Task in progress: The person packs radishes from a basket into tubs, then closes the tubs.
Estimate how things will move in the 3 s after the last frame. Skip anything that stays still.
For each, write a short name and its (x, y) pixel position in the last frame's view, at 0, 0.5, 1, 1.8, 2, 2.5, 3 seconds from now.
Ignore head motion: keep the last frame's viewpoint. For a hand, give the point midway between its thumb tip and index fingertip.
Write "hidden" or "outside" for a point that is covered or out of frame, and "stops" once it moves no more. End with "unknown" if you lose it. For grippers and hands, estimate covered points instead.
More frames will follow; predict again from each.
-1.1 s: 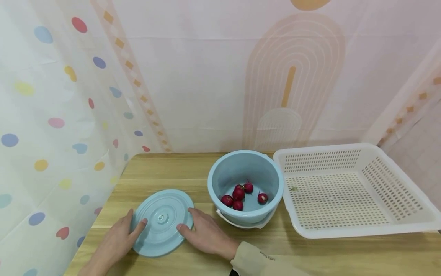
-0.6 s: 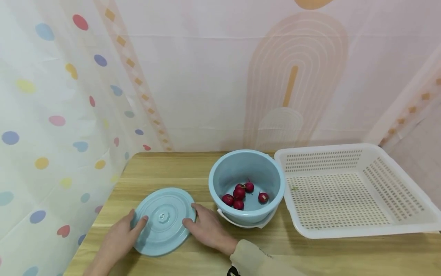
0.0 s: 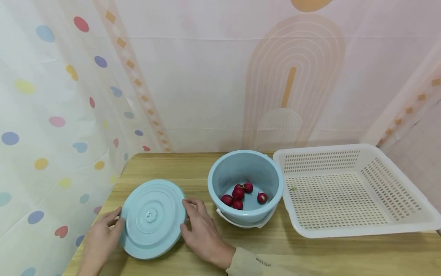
light blue round plastic lid: (152, 219) (145, 217) (156, 209) (187, 200) (197, 195) (218, 187) (233, 182)
left hand: (112, 210) (104, 209) (111, 202) (137, 196) (146, 193) (168, 187) (184, 183)
right hand: (172, 210) (167, 212) (181, 209) (217, 196) (227, 192) (248, 182) (261, 176)

